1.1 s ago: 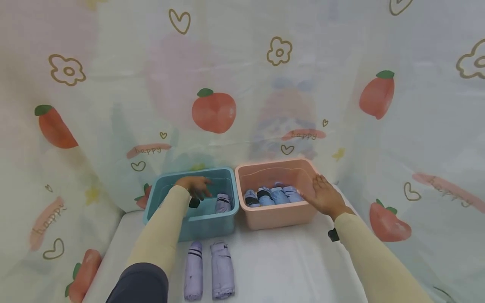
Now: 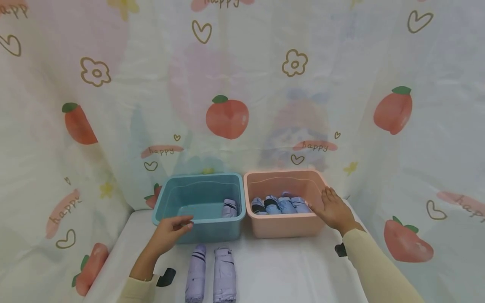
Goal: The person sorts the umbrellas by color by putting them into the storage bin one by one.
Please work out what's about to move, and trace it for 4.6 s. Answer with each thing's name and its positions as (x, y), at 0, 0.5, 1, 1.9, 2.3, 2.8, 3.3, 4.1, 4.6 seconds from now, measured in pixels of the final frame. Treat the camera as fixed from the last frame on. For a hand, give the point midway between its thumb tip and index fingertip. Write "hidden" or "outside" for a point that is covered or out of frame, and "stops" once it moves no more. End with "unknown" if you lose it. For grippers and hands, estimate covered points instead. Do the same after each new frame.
purple folded umbrella with black stripes: (196, 274) (196, 274) (199, 273) (192, 258) (191, 224) (197, 196) (204, 205) (210, 211) (208, 210)
left hand: (203, 223) (204, 261) (215, 265) (208, 256) (207, 224) (215, 197) (220, 204) (218, 213) (221, 210)

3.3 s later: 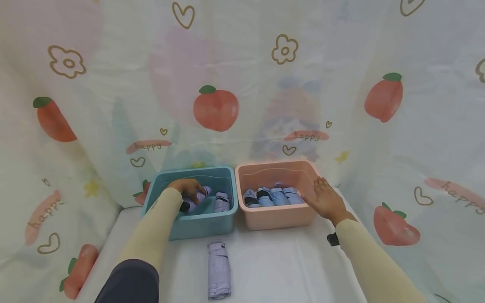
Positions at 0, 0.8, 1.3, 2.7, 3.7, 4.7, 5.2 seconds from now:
purple folded umbrella with black stripes: (196, 200) (203, 206) (200, 206) (206, 206) stops
left hand: (212, 199) (211, 208) (214, 205) (211, 192) (214, 250) (234, 262) (233, 263)

